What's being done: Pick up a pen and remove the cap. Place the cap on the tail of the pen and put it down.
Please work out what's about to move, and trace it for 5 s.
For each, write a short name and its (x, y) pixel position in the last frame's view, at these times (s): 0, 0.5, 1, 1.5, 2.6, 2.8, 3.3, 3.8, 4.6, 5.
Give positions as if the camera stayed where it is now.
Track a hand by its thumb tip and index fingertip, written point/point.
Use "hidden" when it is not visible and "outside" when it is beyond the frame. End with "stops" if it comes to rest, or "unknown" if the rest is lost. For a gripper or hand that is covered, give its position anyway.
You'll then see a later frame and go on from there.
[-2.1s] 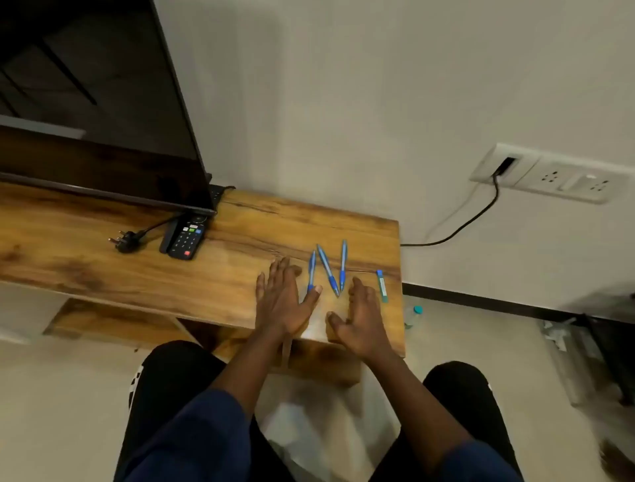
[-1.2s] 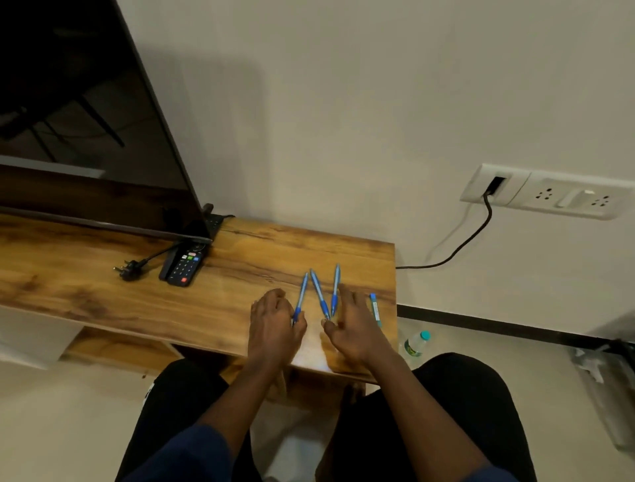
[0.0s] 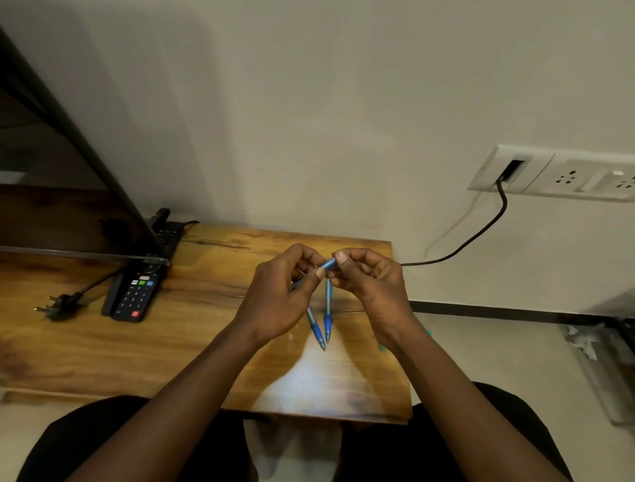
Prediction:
blue mechanical pencil: (310, 275) (306, 279) (297, 277) (296, 284) (287, 288) (277, 285) (243, 284) (231, 281) (242, 286) (246, 296)
small blue pencil end cap: (334, 261) (332, 263) (353, 248) hidden hidden hidden hidden hidden hidden hidden
tiny white pencil eraser: hidden hidden (328, 258) (326, 268) (330, 270) (318, 281) (291, 304) (266, 325) stops
left hand: (321, 270)/(323, 265) (312, 273)/(320, 270) (307, 270)/(314, 267) (303, 279)/(309, 273) (299, 284)/(301, 274) (287, 279)/(286, 272) (260, 262)/(260, 260) (253, 257)/(252, 252) (261, 268)/(262, 263) (264, 271)/(265, 265)
right hand: (340, 256)/(334, 257) (336, 262)/(329, 259) (358, 246)/(350, 245) (335, 270)/(326, 276) (333, 271)/(330, 274) (320, 297)/(318, 294) (268, 321)/(263, 323) (279, 325)/(272, 318) (273, 319)/(267, 309) (271, 318)/(265, 307)

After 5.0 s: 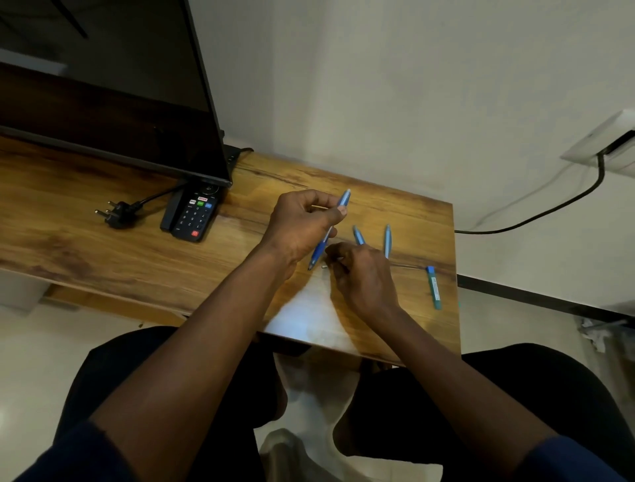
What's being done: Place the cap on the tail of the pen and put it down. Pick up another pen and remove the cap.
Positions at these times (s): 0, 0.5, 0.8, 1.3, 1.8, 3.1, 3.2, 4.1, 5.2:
blue mechanical pencil: (329, 230) (341, 239) (354, 267) (361, 294) (364, 294) (389, 304) stops
teal pencil lead case: (435, 289) (435, 289) (436, 287) (438, 283) (434, 287) (439, 259) (439, 258) (458, 269) (451, 260)
blue lead case cap: (431, 269) (431, 269) (432, 270) (434, 270) (427, 266) (423, 241) (422, 238) hidden (418, 289)
left hand: (343, 209)/(343, 203) (349, 214)/(344, 215) (361, 243)/(352, 244) (365, 273)/(360, 268) (366, 275)/(362, 264) (419, 235)/(417, 239) (417, 232)/(416, 235) (407, 285)/(412, 286) (427, 257)/(426, 256)
right hand: (333, 260)/(327, 248) (347, 256)/(341, 238) (390, 248)/(395, 235) (427, 276)/(439, 267) (427, 271)/(428, 260) (426, 250)/(426, 237) (425, 250)/(425, 237) (447, 258)/(445, 246) (442, 257)/(443, 252)

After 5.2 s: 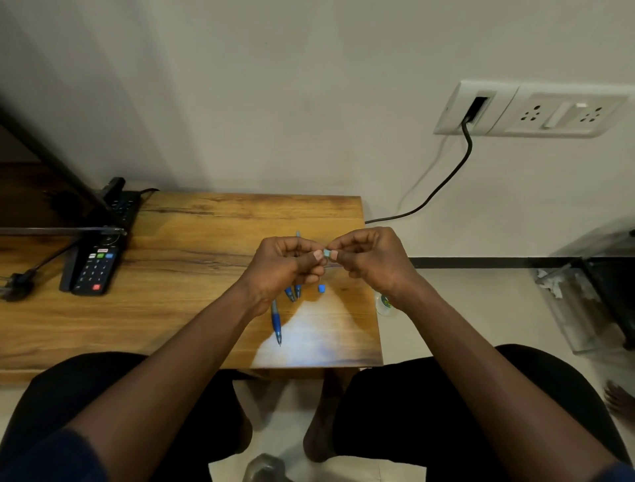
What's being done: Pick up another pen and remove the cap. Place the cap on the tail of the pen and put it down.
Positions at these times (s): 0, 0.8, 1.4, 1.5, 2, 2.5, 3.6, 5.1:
teal pencil lead case: (335, 255) (339, 250) (341, 247) (341, 248) (325, 253) (328, 262) (316, 269) (339, 287)
thin pencil lead: hidden hidden hidden hidden hidden (310, 239) (299, 229) hidden
left hand: (320, 257)/(321, 255) (317, 261)/(321, 259) (318, 257)/(323, 260) (318, 257)/(323, 262) (309, 242)/(316, 253) (304, 232)/(306, 242) (284, 210)/(290, 216) (279, 221)/(285, 229)
right hand: (332, 253)/(331, 249) (329, 246)/(320, 247) (329, 244)/(321, 246) (329, 244)/(321, 246) (324, 250)/(322, 242) (321, 254)/(318, 243) (316, 263)/(312, 250) (323, 245)/(329, 247)

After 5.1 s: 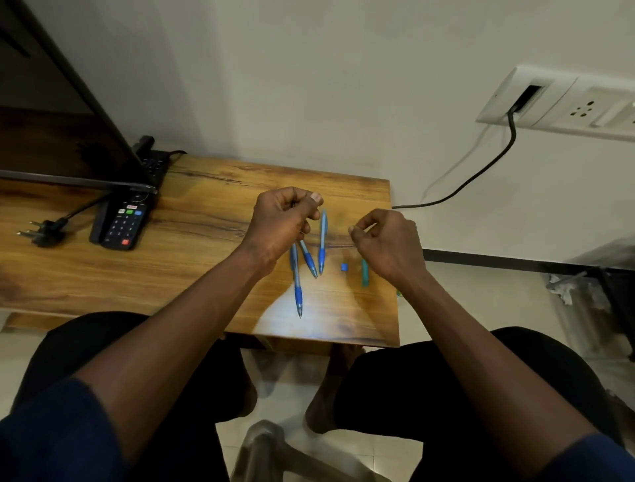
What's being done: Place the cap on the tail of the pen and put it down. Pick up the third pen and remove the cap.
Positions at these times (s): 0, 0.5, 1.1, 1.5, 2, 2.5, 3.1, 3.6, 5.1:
blue mechanical pencil: (297, 279) (297, 279) (295, 277) (310, 239) (327, 230) (327, 232) (326, 231) (327, 232) (322, 226)
left hand: (314, 194)/(319, 204) (277, 199)/(281, 208) (265, 200)/(269, 210) (248, 150)/(257, 160) (271, 152)/(277, 156) (284, 164)/(289, 169) (286, 167)/(291, 170) (289, 170)/(294, 173) (296, 193)/(307, 185)
right hand: (353, 224)/(359, 227) (286, 261)/(298, 250) (289, 265)/(295, 247) (307, 233)/(311, 220) (318, 226)/(320, 213) (316, 227)/(321, 214) (318, 227)/(322, 213) (318, 227)/(322, 214) (313, 221)/(320, 211)

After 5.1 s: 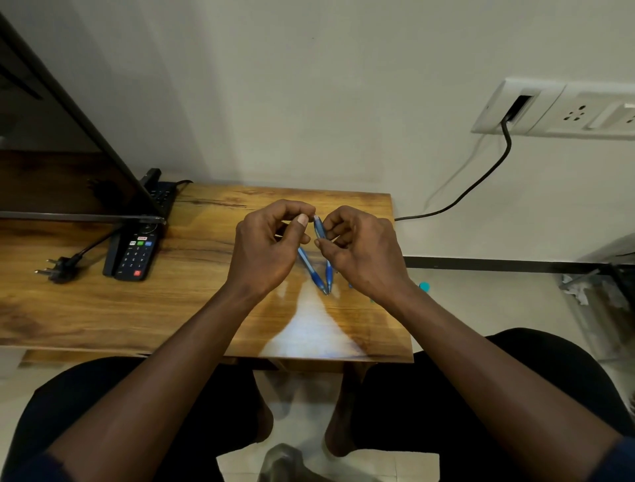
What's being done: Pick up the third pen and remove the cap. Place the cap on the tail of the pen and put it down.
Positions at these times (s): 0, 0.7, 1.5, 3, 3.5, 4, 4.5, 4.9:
blue mechanical pencil: (327, 246) (305, 281) (303, 306) (310, 305) stops
teal pencil lead case: (373, 284) (373, 284) (373, 284) (373, 274) (360, 260) stops
blue lead case cap: (351, 285) (351, 285) (351, 285) hidden (348, 234) (347, 238) stops
left hand: (300, 216)/(310, 207) (301, 247)/(299, 249) (307, 272)/(293, 258) (354, 257)/(355, 259) (349, 239)/(350, 231) (341, 242)/(341, 234) (343, 244)/(343, 236) (345, 242)/(347, 233)
right hand: (318, 241)/(324, 231) (308, 271)/(316, 259) (366, 267)/(372, 262) (366, 281)/(372, 270) (361, 259)/(354, 250) (357, 254)/(349, 245) stops

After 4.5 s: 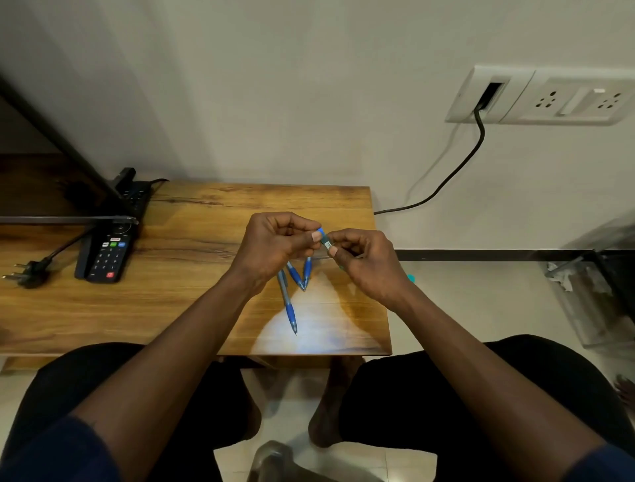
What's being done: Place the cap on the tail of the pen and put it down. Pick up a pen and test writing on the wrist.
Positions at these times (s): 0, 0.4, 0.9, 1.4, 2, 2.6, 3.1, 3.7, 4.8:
blue mechanical pencil: (287, 299) (287, 299) (287, 299) (287, 299) (287, 299) (289, 295) (288, 282) (281, 264) (282, 264)
teal pencil lead case: (329, 247) (332, 252) (347, 271) (349, 281) (348, 278) (346, 274) hidden hidden hidden
blue lead case cap: (320, 232) (325, 232) (347, 250) (348, 263) (345, 263) (343, 263) hidden hidden hidden
left hand: (317, 238)/(317, 230) (319, 236)/(321, 226) (326, 235)/(325, 224) (309, 244)/(314, 242) (265, 254)/(262, 243) (246, 278)/(250, 256) (249, 276)/(249, 271) (247, 232)/(249, 225) (253, 235)/(256, 234)
right hand: (333, 247)/(324, 237) (332, 249)/(324, 240) (345, 268)/(347, 262) (344, 278)/(351, 270) (285, 277)/(298, 279) (282, 290)/(286, 276) (283, 274)/(281, 253) (280, 263)/(275, 241) (279, 262)/(270, 238)

